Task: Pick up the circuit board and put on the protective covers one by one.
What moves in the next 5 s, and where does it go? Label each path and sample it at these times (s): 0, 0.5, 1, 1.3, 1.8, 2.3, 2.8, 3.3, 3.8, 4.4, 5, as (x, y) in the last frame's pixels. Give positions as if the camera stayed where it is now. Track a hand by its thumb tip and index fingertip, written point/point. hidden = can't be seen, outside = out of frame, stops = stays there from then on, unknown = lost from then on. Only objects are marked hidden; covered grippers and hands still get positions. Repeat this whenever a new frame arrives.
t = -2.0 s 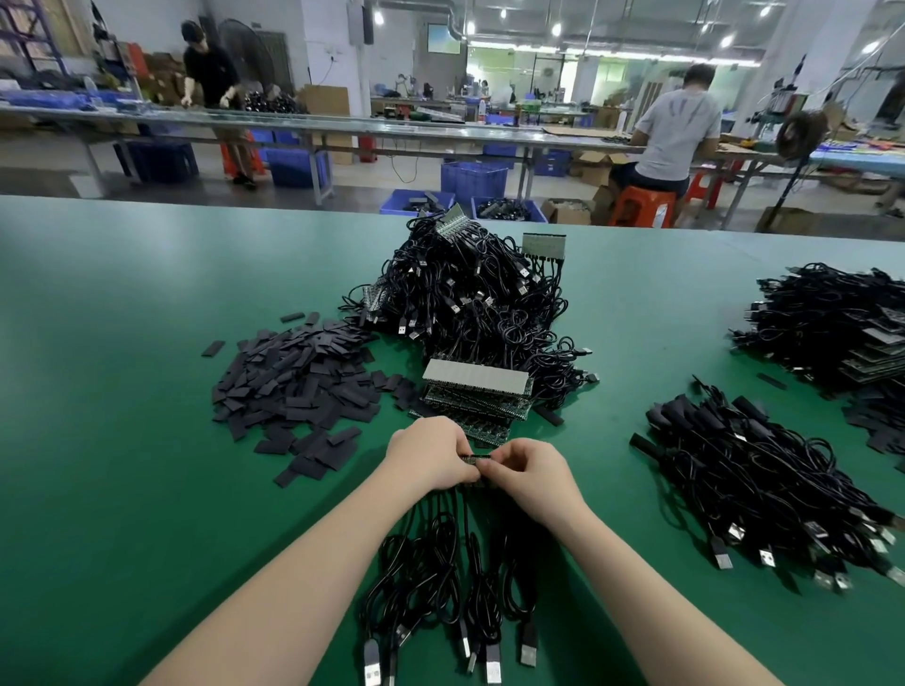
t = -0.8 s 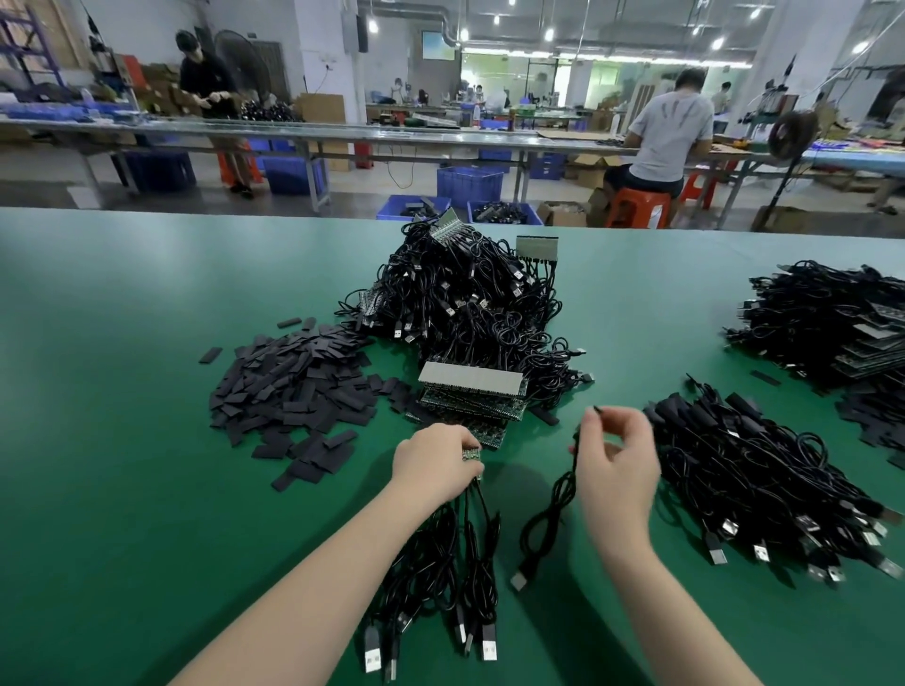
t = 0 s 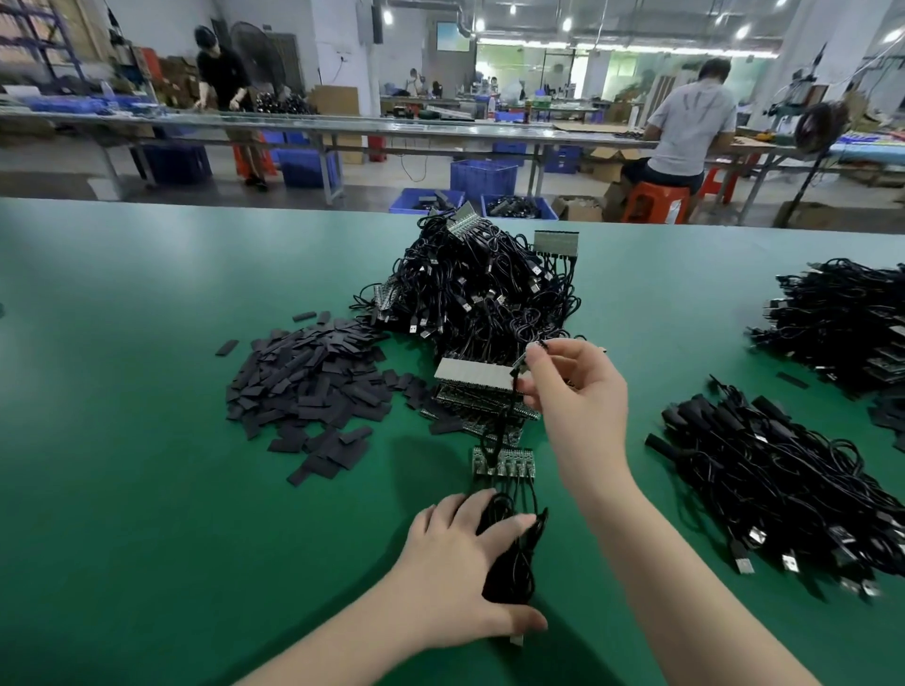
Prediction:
circuit board strip with bundle of black USB cables: (509, 549) (488, 562) stops
black USB cable with small circuit board: (502, 424) (424, 466) (414, 478) (412, 477) (419, 478) (386, 465) (388, 465) (393, 468) (391, 467) (389, 467) (382, 466)
flat black protective sleeve: hidden hidden hidden hidden (448, 398) (501, 446) (503, 449) (507, 448) (526, 446) (533, 443) (545, 434)
left hand: (541, 619)/(531, 503) (482, 483)/(436, 523) (365, 434)/(354, 427) (359, 432)/(353, 423) (445, 397)/(450, 392) (501, 457)/(502, 429) (515, 452)/(515, 445) (513, 450)/(515, 437) (508, 457)/(515, 464) (517, 456)/(520, 446) (492, 459)/(487, 454)
right hand: (534, 345)/(536, 349) (511, 425)/(520, 421) (487, 472)/(495, 466) (487, 470)/(496, 461) (495, 455)/(499, 440) (513, 436)/(510, 444) (512, 439)/(511, 439) (517, 444)/(518, 429) (509, 458)/(511, 442) (520, 447)/(523, 442) (528, 439)/(530, 437)

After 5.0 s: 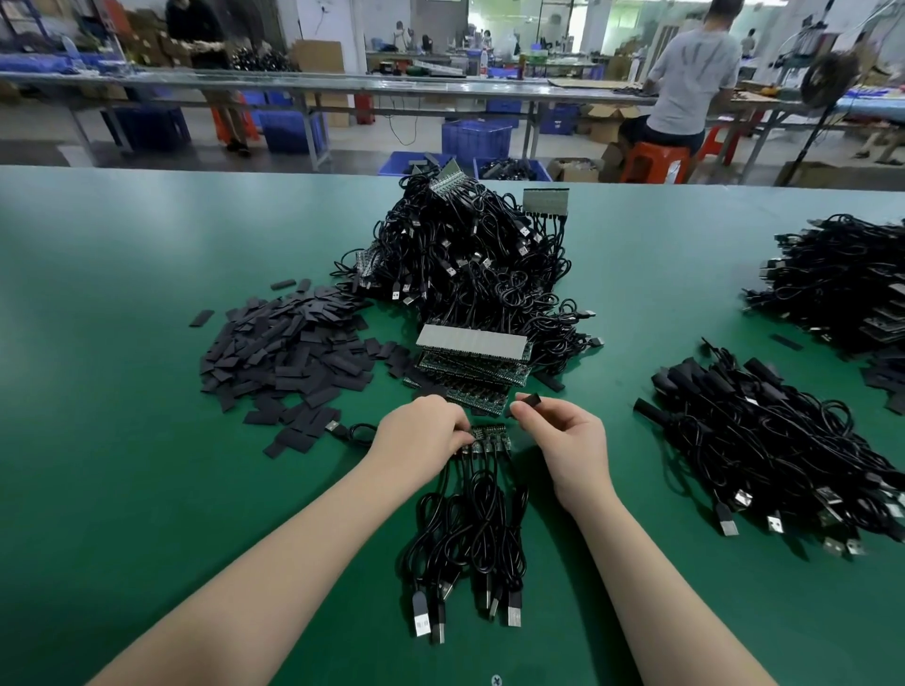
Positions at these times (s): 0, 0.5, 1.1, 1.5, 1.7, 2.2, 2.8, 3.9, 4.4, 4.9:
flat black protective sleeve: (529, 400) (516, 411) (509, 414) (511, 412) (512, 412) (512, 415) (507, 415) stops
right hand: (511, 406)/(513, 404) (499, 417)/(504, 408) (493, 416)/(497, 414) (497, 416)/(499, 412) (497, 416)/(499, 411) (496, 419)/(499, 415) (492, 424)/(495, 417) (492, 423)/(492, 419) stops

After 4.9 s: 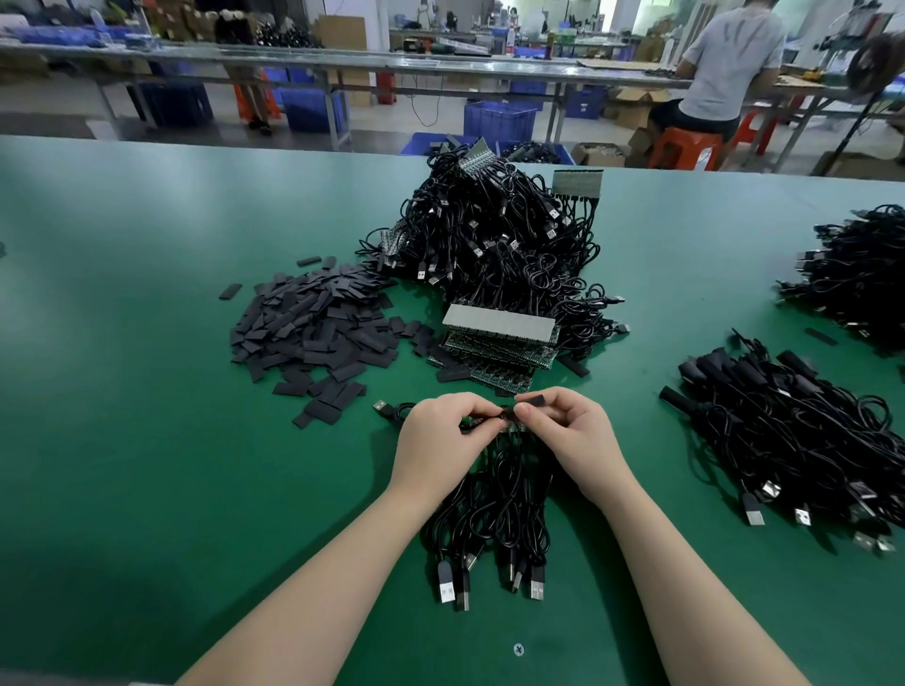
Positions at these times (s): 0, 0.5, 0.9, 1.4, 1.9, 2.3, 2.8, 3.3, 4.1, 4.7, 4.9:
black USB cable with small circuit board: (399, 414) (403, 415) (402, 414) (398, 412) (399, 412) (397, 411) (475, 422) (498, 410) (705, 419) (702, 437) (702, 437)
flat black protective sleeve: (530, 403) (530, 400) (531, 404) (515, 393) (517, 402) (510, 397) (532, 392) (570, 380) (669, 400) (675, 395) (675, 395)
left hand: (505, 421)/(501, 413) (503, 422)/(502, 416) (505, 422)/(505, 416) (496, 412)/(497, 394) (497, 417)/(500, 398) (494, 415)/(493, 398) (510, 424)/(505, 385) (511, 420)/(502, 387) (489, 407)/(500, 395) (476, 399)/(482, 380) (487, 405)/(477, 382)
right hand: (514, 407)/(515, 405) (511, 409)/(512, 404) (506, 417)/(508, 410) (534, 386)/(518, 390) (532, 391)/(525, 385) (517, 406)/(518, 385) (522, 403)/(519, 396) (525, 397)/(516, 404) (670, 410)/(687, 376) (529, 411)/(549, 411) (500, 420)/(524, 406)

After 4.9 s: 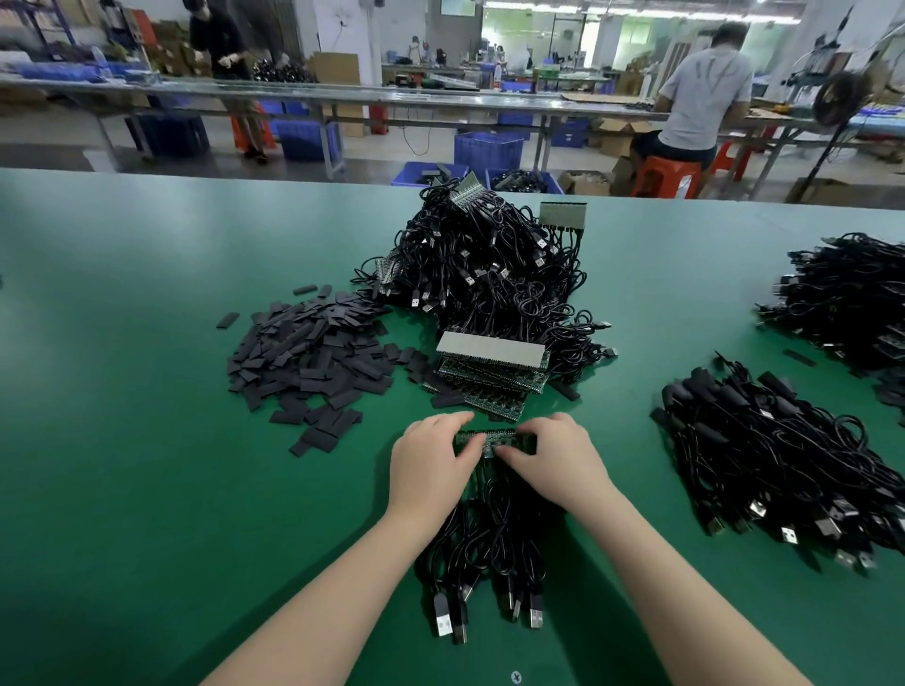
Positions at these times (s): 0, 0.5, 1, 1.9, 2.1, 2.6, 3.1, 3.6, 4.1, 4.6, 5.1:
circuit board strip with bundle of black USB cables: (486, 535) (480, 539) (479, 541) (470, 545) (469, 548) (480, 573) (480, 553) stops
black USB cable with small circuit board: hidden (529, 575) (530, 576) (634, 454) (587, 426) (505, 375) (501, 420) (409, 455) (409, 458) (406, 443) (406, 443)
flat black protective sleeve: hidden hidden hidden hidden hidden hidden hidden hidden (408, 357) (516, 429) (441, 359)
left hand: (481, 430)/(471, 407) (496, 442)/(482, 427) (496, 443)/(481, 421) (511, 448)/(495, 418) (508, 441)/(511, 420) (587, 510)/(576, 481) (533, 485)/(551, 497) (351, 370)/(381, 358) (403, 356)/(409, 350) (476, 394)/(473, 405) (329, 340)/(314, 321)
right hand: (494, 444)/(517, 430) (496, 435)/(508, 422) (494, 424)/(505, 428) (602, 325)/(606, 333) (603, 298)/(608, 311) (552, 280)/(558, 288) (524, 406)/(521, 398) (499, 438)/(503, 436) (498, 442)/(502, 438) (517, 428)/(517, 431) (436, 354)/(444, 334)

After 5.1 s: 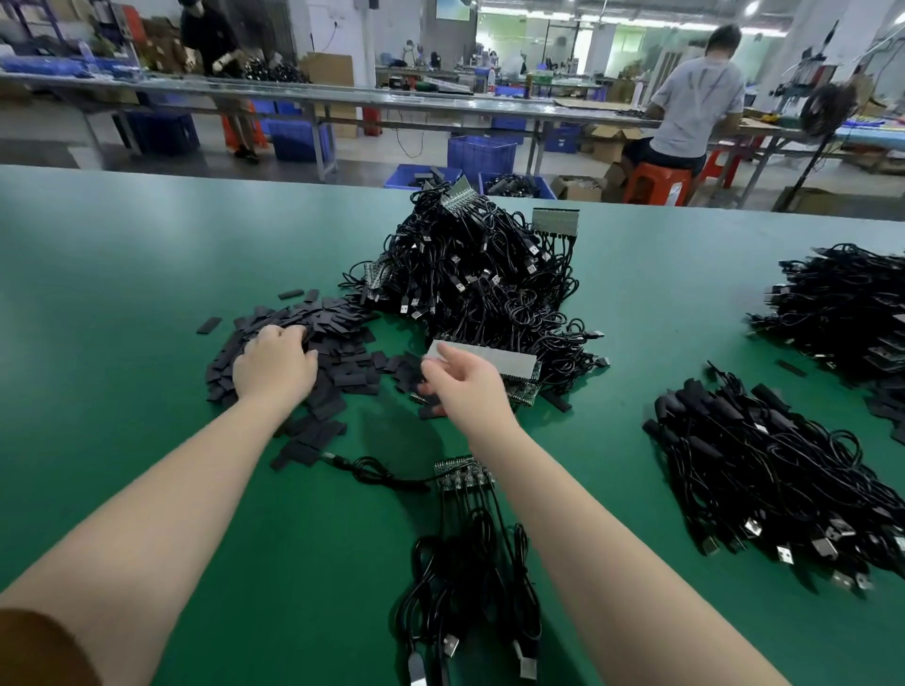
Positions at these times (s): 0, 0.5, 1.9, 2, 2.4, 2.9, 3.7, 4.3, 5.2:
black USB cable with small circuit board: (385, 475) (385, 475) (385, 475) (385, 475) (385, 475) (385, 475) (365, 469) (358, 469) (355, 468)
flat black protective sleeve: hidden (319, 356) (502, 439) (502, 436) (498, 443) (515, 441) (527, 437) (524, 434) (519, 438)
left hand: (313, 349)/(298, 328) (299, 356)/(316, 346) (499, 456)/(512, 429) (500, 450)/(514, 427) (499, 454)/(514, 433) (500, 455)/(506, 426) (466, 446)/(473, 432) (475, 449)/(481, 423) (477, 458)/(485, 435)
right hand: (424, 365)/(432, 344) (510, 445)/(500, 427) (515, 435)/(510, 436) (512, 437)/(509, 433) (505, 444)/(507, 422) (504, 447)/(506, 435) (512, 438)/(515, 430) (508, 440)/(512, 429) (505, 448)/(508, 436)

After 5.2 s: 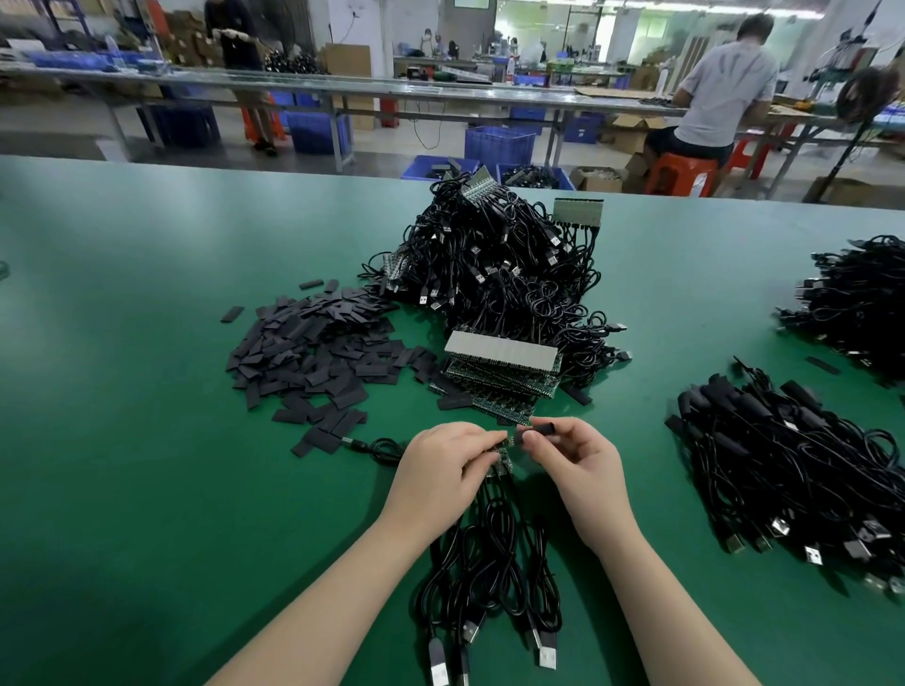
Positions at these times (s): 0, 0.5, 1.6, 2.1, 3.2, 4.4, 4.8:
black USB cable with small circuit board: (386, 451) (385, 452) (390, 451) (391, 450) (393, 450) (390, 449) (475, 459)
flat black protective sleeve: (539, 430) (534, 433) (527, 439) (532, 437) (521, 437) (513, 428) (539, 423)
right hand: (525, 439)/(528, 427) (518, 442)/(522, 432) (512, 445)/(512, 434) (520, 441)/(518, 437) (501, 449)/(497, 441) (513, 438)/(521, 405) (524, 433)/(521, 455)

